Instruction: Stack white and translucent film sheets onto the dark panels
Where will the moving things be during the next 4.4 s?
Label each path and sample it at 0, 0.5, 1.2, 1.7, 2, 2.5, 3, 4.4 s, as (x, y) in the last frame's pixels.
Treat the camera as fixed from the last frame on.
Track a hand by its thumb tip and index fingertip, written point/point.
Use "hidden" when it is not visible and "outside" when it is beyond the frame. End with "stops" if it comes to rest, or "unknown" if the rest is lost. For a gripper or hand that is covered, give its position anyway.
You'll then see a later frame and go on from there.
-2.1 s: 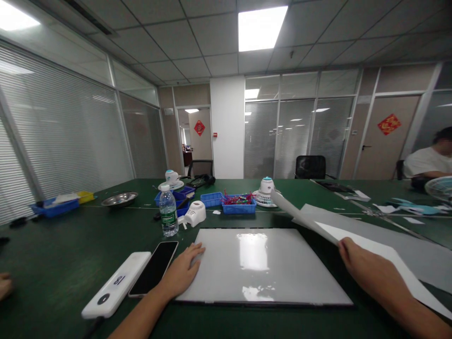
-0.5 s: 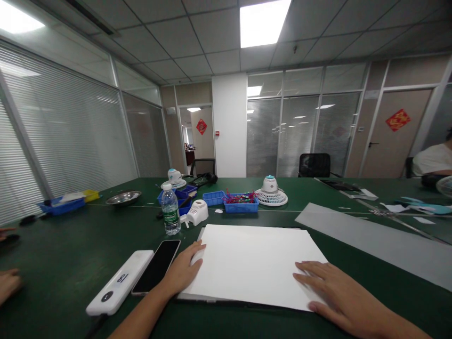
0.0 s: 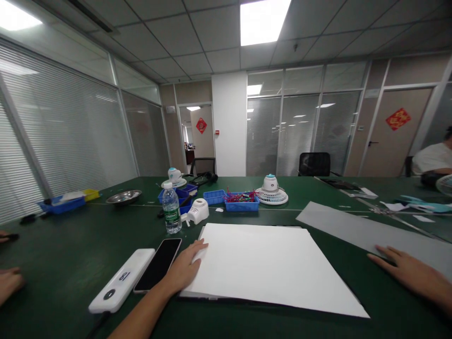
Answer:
dark panel with glossy gray face: (208, 298) hidden hidden hidden hidden hidden hidden (279, 262)
white film sheet: (259, 264) (259, 264) (259, 264) (259, 264) (259, 264) (259, 264) (259, 264) (272, 242)
translucent film sheet: (378, 237) (364, 233) (278, 259) (264, 260) (251, 269) (256, 263) (261, 259) (275, 242)
left hand: (198, 262)/(207, 245) (197, 264)/(207, 246) (208, 258)/(205, 242) (199, 265)/(205, 244) (201, 266)/(204, 243) (202, 268)/(206, 243) (205, 265)/(208, 244) (208, 261)/(213, 243)
right hand: (373, 249)/(380, 250) (375, 250)/(370, 245) (305, 304)/(285, 288) (319, 298)/(304, 263) (324, 315)/(302, 269) (315, 306)/(297, 272) (316, 296)/(300, 267) (351, 246)/(344, 244)

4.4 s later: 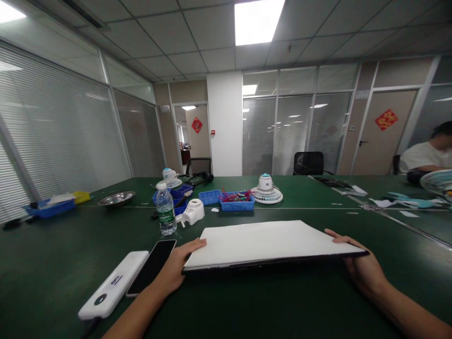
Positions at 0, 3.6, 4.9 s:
black flat panel: hidden (249, 285) (252, 234)
glossy translucent film sheet: hidden (343, 258) (321, 241)
left hand: (201, 262)/(207, 244) (206, 259)/(210, 253) (206, 273)/(209, 253)
right hand: (341, 243)/(334, 242) (306, 329)/(290, 307) (334, 247)/(339, 249)

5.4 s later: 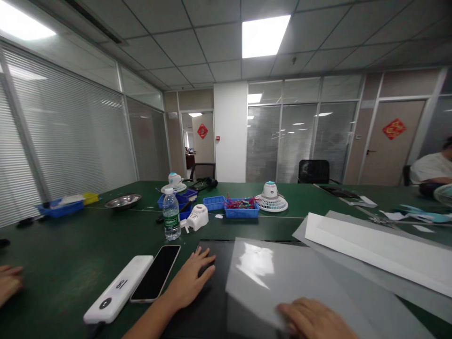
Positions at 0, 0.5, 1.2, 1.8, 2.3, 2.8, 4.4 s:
glossy translucent film sheet: (300, 287) (262, 287) (262, 289) (262, 289) hidden hidden hidden
translucent film sheet: (360, 264) (360, 264) (349, 249) (297, 283) (258, 284) (261, 289) (261, 289)
translucent film sheet: (367, 221) (367, 221) (367, 221) (367, 221) (367, 221) (367, 221) (377, 233)
left hand: (215, 269)/(216, 257) (200, 278)/(213, 254) (205, 269)/(211, 258) (205, 266)/(208, 253) (207, 266)/(208, 249) (198, 271)/(207, 250) (205, 271)/(209, 255)
right hand: (297, 321)/(284, 305) (315, 292)/(302, 279) (356, 257)/(353, 253) (311, 311)/(297, 295) (312, 299)/(302, 283) (349, 267)/(343, 246) (353, 265)/(356, 247)

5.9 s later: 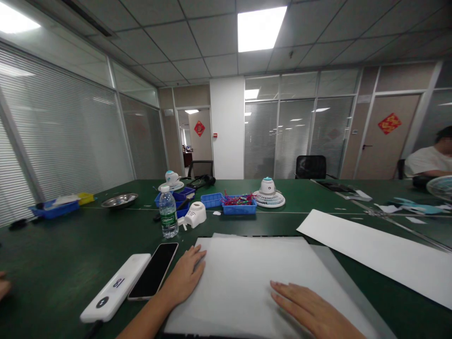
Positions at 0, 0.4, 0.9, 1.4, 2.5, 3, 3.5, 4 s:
white film sheet: (374, 248) (374, 248) (372, 246) (354, 257) (266, 280) (256, 283) stops
left hand: (205, 263)/(206, 252) (200, 271)/(204, 249) (199, 275)/(207, 252) (199, 272)/(206, 250) (205, 273)/(206, 249) (200, 276)/(206, 249) unknown

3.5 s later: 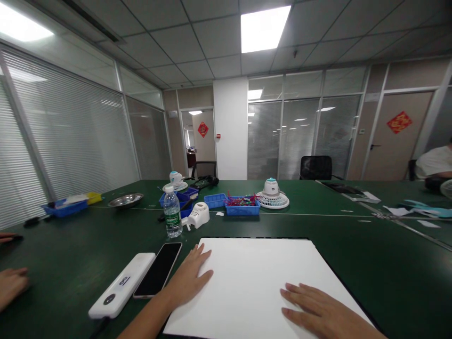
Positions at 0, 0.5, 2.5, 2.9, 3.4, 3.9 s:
black flat panel: hidden hidden (261, 309) (274, 292) (279, 295) (296, 257)
white film sheet: (259, 284) (260, 283) (265, 268) (271, 262) (272, 265) (287, 249)

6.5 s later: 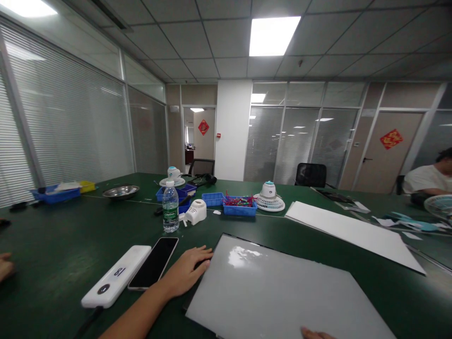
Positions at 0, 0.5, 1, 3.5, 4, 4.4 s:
dark panel with glossy gray face: (279, 292) (271, 288) (272, 281) (196, 307) (196, 307) hidden
white film sheet: (350, 230) (350, 230) (350, 230) (262, 278) (258, 283) (258, 283)
left hand: (210, 263)/(216, 255) (209, 268)/(215, 255) (208, 256)/(211, 245) (208, 262)/(209, 246) (201, 267)/(210, 251) (204, 265)/(210, 251)

